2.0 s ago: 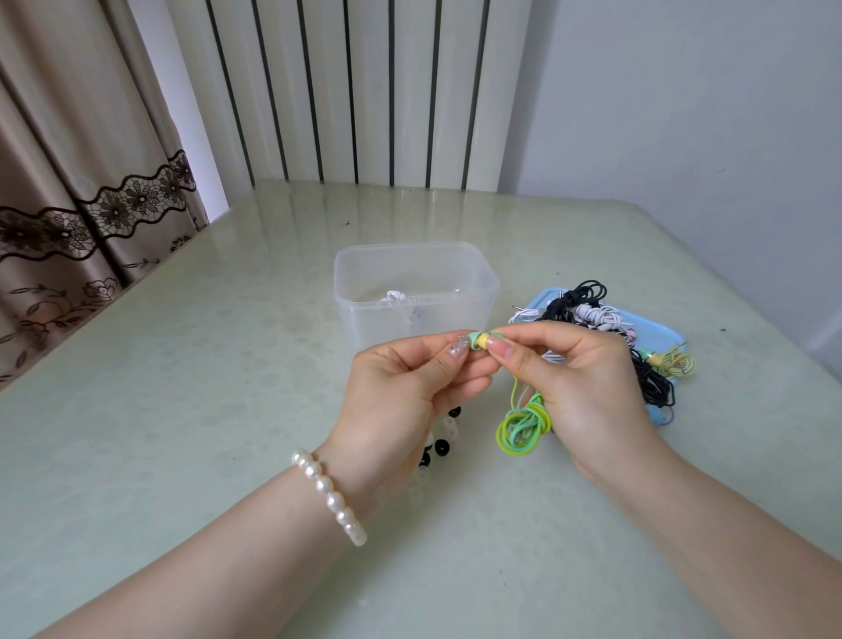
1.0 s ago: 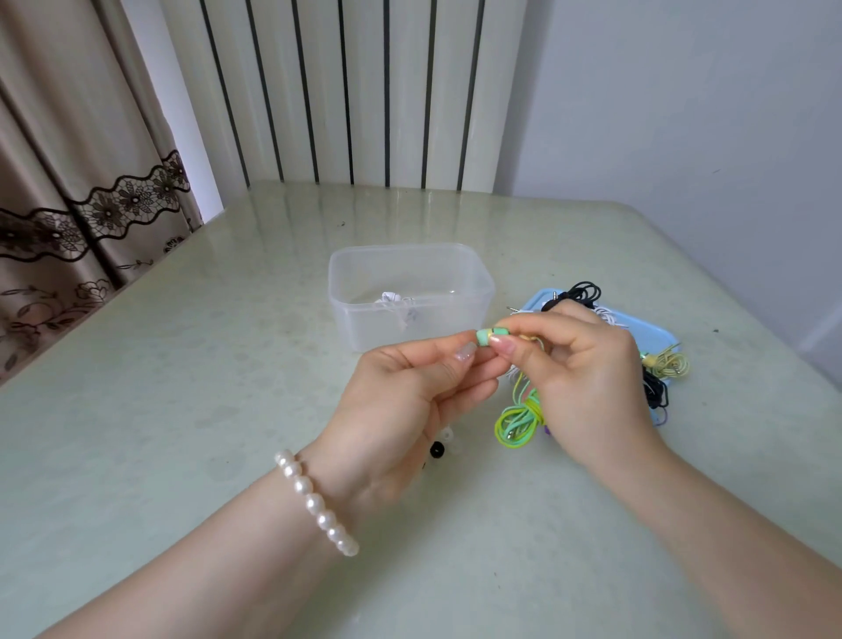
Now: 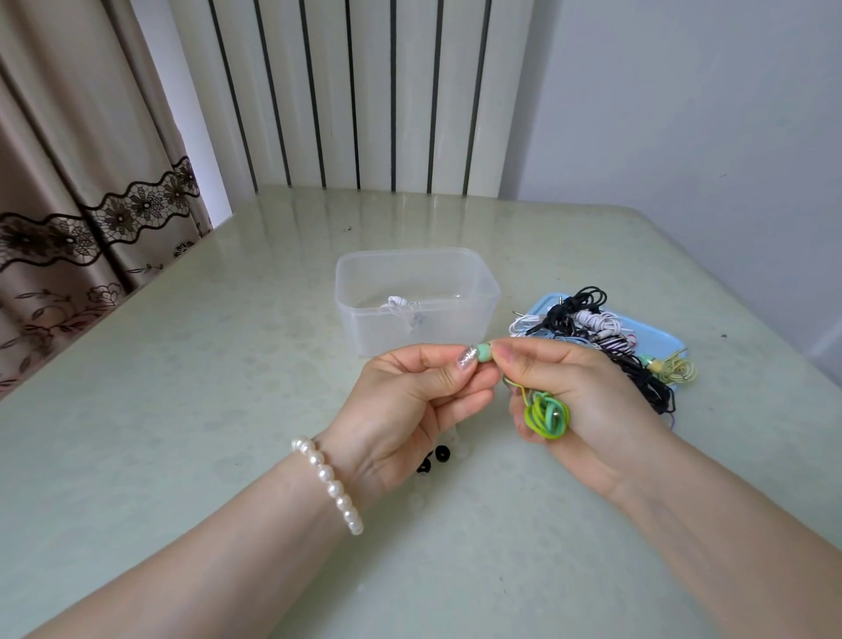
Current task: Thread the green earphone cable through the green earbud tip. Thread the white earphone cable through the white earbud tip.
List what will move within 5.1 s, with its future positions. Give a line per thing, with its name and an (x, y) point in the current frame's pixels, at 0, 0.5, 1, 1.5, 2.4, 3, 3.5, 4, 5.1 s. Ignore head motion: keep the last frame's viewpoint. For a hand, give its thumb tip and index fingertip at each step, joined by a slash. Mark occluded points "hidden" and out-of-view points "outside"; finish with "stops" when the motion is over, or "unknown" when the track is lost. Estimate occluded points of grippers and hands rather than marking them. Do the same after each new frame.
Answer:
green coiled earphones: (543, 410) (544, 409) (538, 407) (445, 283) (444, 327) stops
white bundled earphones: hidden hidden hidden (529, 366) (540, 375) (542, 353) (540, 419) (578, 422) (550, 448)
green earbud tip: (483, 352) (482, 344) (477, 338) (417, 248) hidden hidden hidden hidden hidden
left hand: (479, 369)/(490, 361) (477, 348)/(499, 355) (470, 342)/(491, 352) (413, 336)/(414, 357) (439, 368)/(437, 378) (470, 335)/(491, 329) (482, 388)/(492, 378) (422, 330)/(419, 333) (437, 403)/(432, 402)
right hand: (491, 359)/(467, 359) (497, 349)/(475, 346) (483, 340)/(471, 341) (417, 243)/(422, 236) (505, 371)/(524, 355) (516, 357)/(525, 338) (507, 400)/(492, 378) (533, 348)/(514, 350) (491, 383)/(478, 378)

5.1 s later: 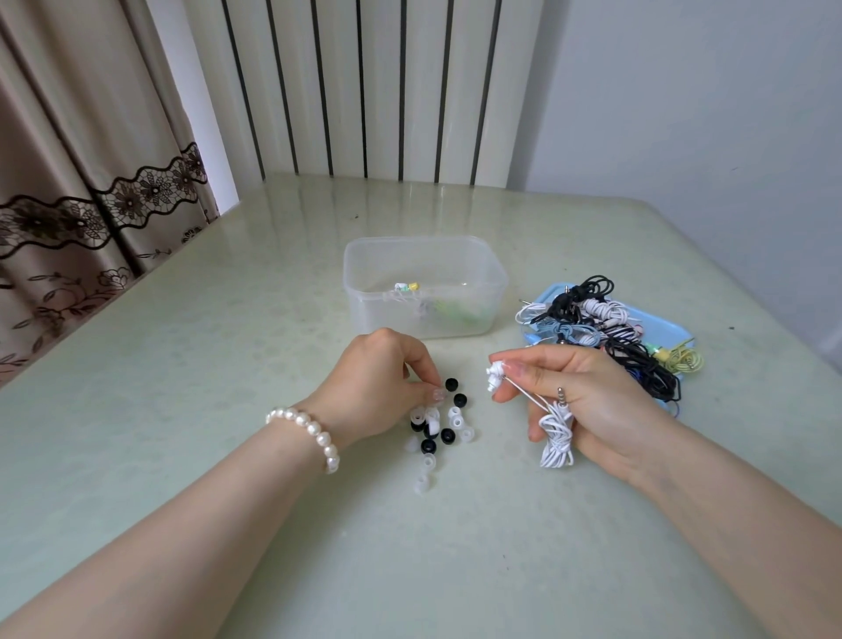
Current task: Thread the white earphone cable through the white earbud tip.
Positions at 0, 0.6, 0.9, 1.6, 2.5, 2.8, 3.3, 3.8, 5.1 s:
white bundled earphones: (556, 430) (565, 421) (567, 423) (564, 429) (564, 423) (569, 433) (572, 441) (568, 448) (561, 441)
white earbud tip: (438, 394) (482, 356) (487, 361) (489, 364) (497, 351) (502, 352) (509, 451) (521, 447) (519, 433)
white earbud tip: hidden hidden hidden hidden hidden hidden (440, 396) (452, 364) (488, 372)
left hand: (444, 387)/(439, 386) (472, 366)/(483, 353) (481, 375)/(493, 360) (482, 379)/(491, 365) (485, 360)/(485, 345) (483, 355)/(485, 348) (444, 381)/(447, 370) (453, 360)/(448, 368) (481, 381)/(486, 371)
right hand: (498, 367)/(486, 362) (518, 355)/(492, 341) (512, 363)/(488, 351) (499, 365)/(492, 359) (509, 350)/(498, 337) (521, 352)/(491, 361) (503, 380)/(541, 388) (505, 371)/(480, 353) (499, 365)/(489, 360)

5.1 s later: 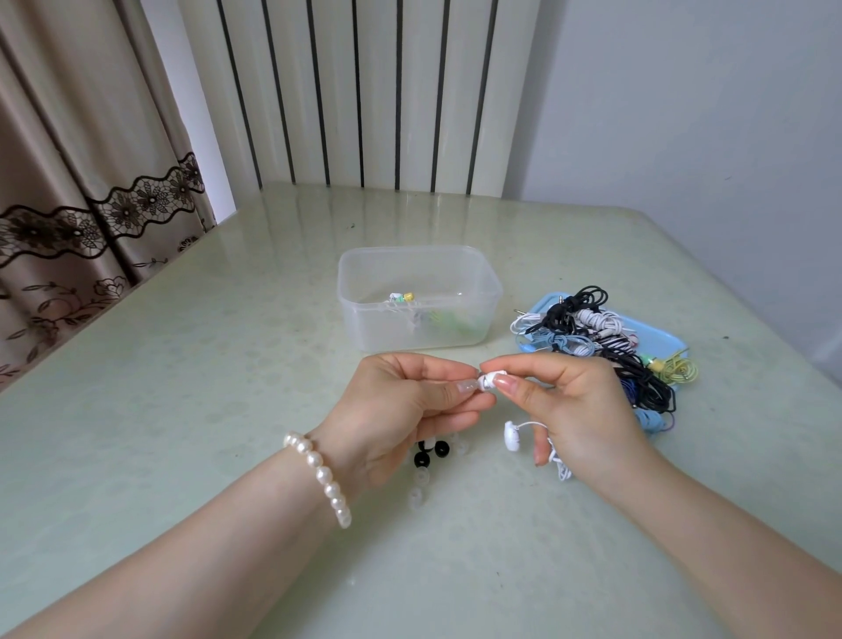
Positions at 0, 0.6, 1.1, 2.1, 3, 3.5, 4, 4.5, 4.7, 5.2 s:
white bundled earphones: (554, 455) (555, 442) (460, 230) (452, 297) stops
white looped earphones: hidden hidden (553, 374) (554, 378) (595, 259) (528, 281) (534, 350) (523, 359) (553, 335) (537, 360)
white earbud tip: (482, 383) (492, 364) hidden hidden hidden hidden hidden hidden hidden hidden
left hand: (475, 393)/(480, 382) (469, 371)/(481, 357) (417, 363)/(419, 364) (439, 377)/(439, 380) (445, 362)/(445, 369) (464, 331)/(498, 350) (468, 386)/(482, 374) (460, 381)/(478, 355) (423, 352)/(429, 339) (412, 374)/(416, 368)
right hand: (493, 376)/(483, 371) (503, 358)/(493, 344) (425, 194)/(430, 182) (568, 367)/(530, 364) (590, 224)/(590, 249) (503, 321)/(528, 285) (463, 377)/(455, 355) (464, 364)/(464, 364) (490, 334)/(492, 339) (482, 366)/(480, 356)

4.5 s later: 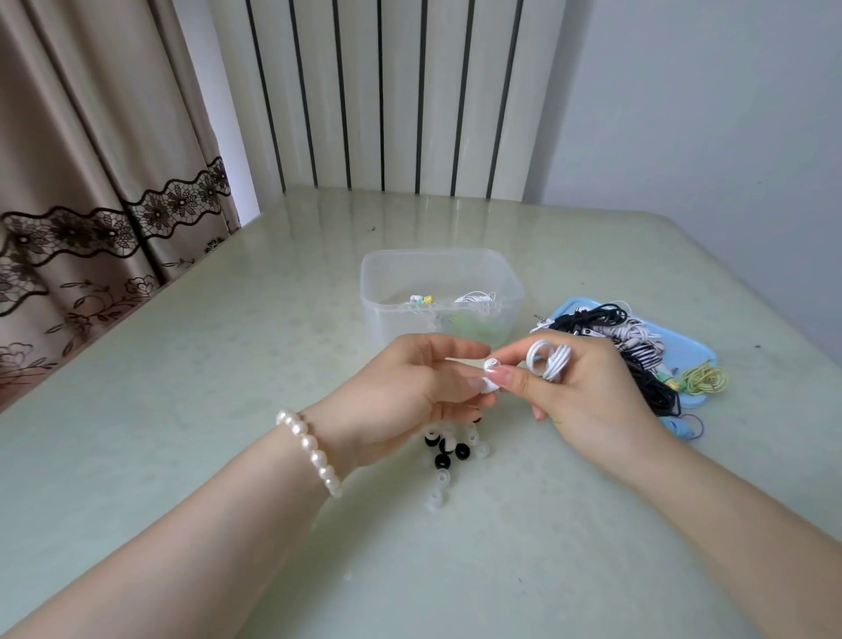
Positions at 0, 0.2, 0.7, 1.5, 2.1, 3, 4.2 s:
white looped earphones: (549, 362) (581, 339) (563, 364) (568, 366) (560, 373) (545, 385) (580, 367)
white earbud tip: hidden hidden hidden (487, 371) (487, 376) (491, 383) (508, 356)
left hand: (483, 384)/(501, 359) (445, 354)/(451, 341) (433, 376)/(437, 370) (481, 378)/(494, 371) (482, 379)/(490, 379) (483, 383)/(487, 378) (499, 368)/(507, 375)
right hand: (488, 366)/(488, 366) (514, 337)/(516, 342) (505, 369)/(502, 359) (502, 366)/(496, 354) (496, 374)/(498, 364) (490, 382)/(488, 376) (524, 353)/(496, 349)

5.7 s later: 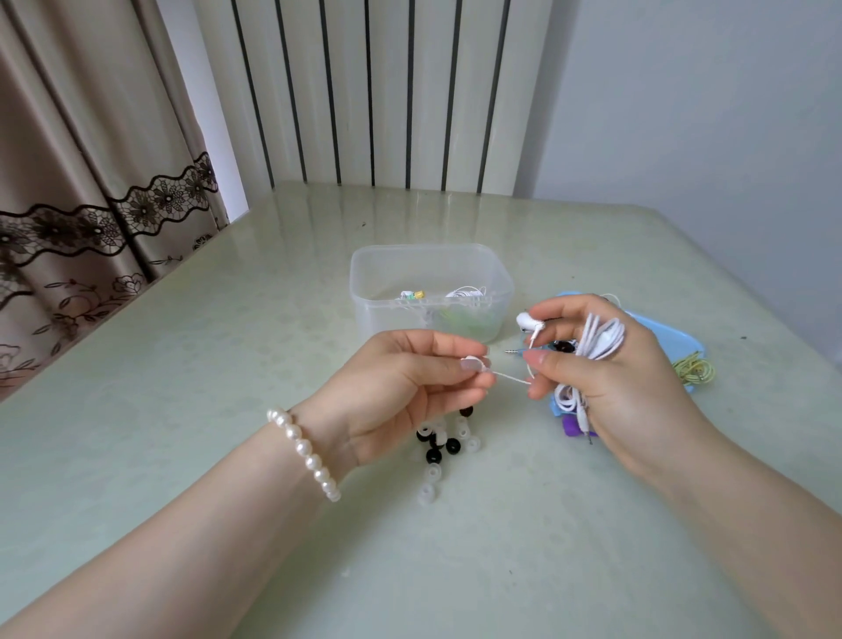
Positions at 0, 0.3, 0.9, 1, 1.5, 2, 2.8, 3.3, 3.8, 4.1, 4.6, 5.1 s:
white looped earphones: (591, 350) (566, 368) (613, 333) (612, 335) (608, 338) (595, 346) (581, 363) (579, 361) (564, 370) (557, 374) (587, 355) (582, 359)
white earbud tip: (522, 319) (498, 450) (530, 410) (537, 417) (538, 415) (545, 418) (544, 428) (538, 423) (540, 421) (540, 420) (537, 426) (510, 460)
white earbud tip: hidden hidden hidden hidden hidden (432, 419) (480, 378) (486, 368) (488, 373) (488, 375) (497, 356) (504, 357)
left hand: (475, 375)/(488, 358) (484, 378)/(486, 374) (414, 350)/(416, 345) (414, 374)/(417, 366) (459, 395)/(456, 398) (434, 410)/(446, 413) (477, 399)/(480, 366) (480, 381)/(489, 370) (486, 388)/(491, 371) (488, 386)/(495, 372) (486, 368)/(501, 360) (494, 372)/(504, 372)
right hand: (526, 354)/(524, 322) (496, 371)/(491, 356) (544, 314)/(537, 320) (546, 320)/(537, 323) (545, 332)/(534, 324) (537, 343)/(526, 338) (510, 371)/(491, 364) (502, 364)/(497, 356) (499, 368)/(494, 364) (494, 368)/(491, 369) (509, 357)/(507, 350) (525, 360)/(498, 354)

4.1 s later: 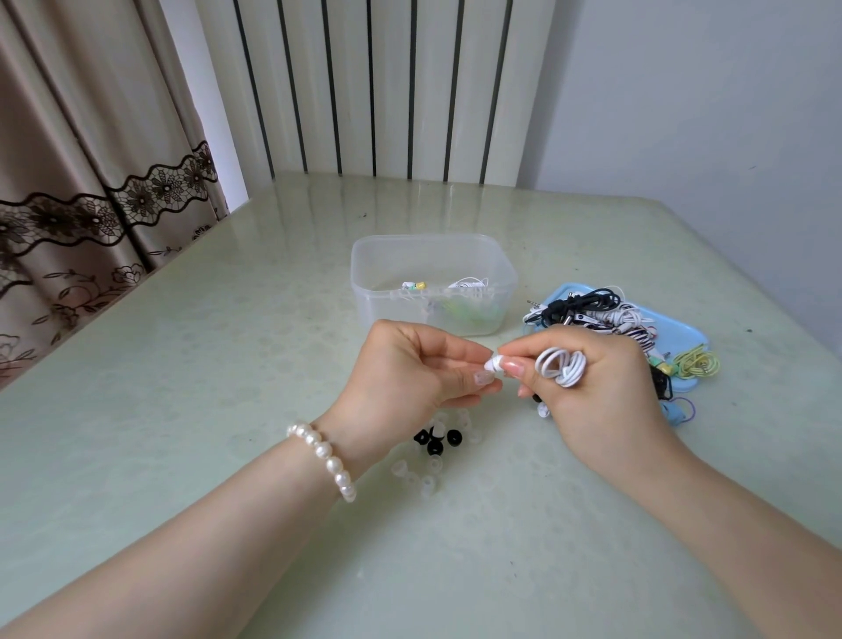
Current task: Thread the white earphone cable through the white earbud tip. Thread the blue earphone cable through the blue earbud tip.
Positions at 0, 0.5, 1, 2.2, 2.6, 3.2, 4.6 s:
white looped earphones: (560, 366) (591, 346) (587, 350) (421, 293) stops
light blue earphones: (623, 425) (623, 425) (623, 425) (623, 425) (623, 425) (594, 402) (678, 267)
black bundled earphones: hidden hidden hidden (634, 364) hidden hidden (591, 332)
white earbud tip: (543, 412) (540, 419) (512, 453) hidden hidden hidden hidden
white earbud tip: (491, 366) (500, 348) (507, 348) hidden hidden hidden hidden
left hand: (491, 378)/(497, 364) (489, 360)/(504, 351) (497, 363)/(508, 363) (447, 351)/(444, 360) (453, 363)/(448, 377) (461, 378)/(468, 387) (468, 350)/(469, 354)
right hand: (497, 360)/(494, 360) (512, 348)/(510, 342) (529, 352)/(501, 346) (500, 238)/(499, 229) (539, 375)/(539, 367) (537, 400)/(540, 388) (644, 146)/(616, 145)

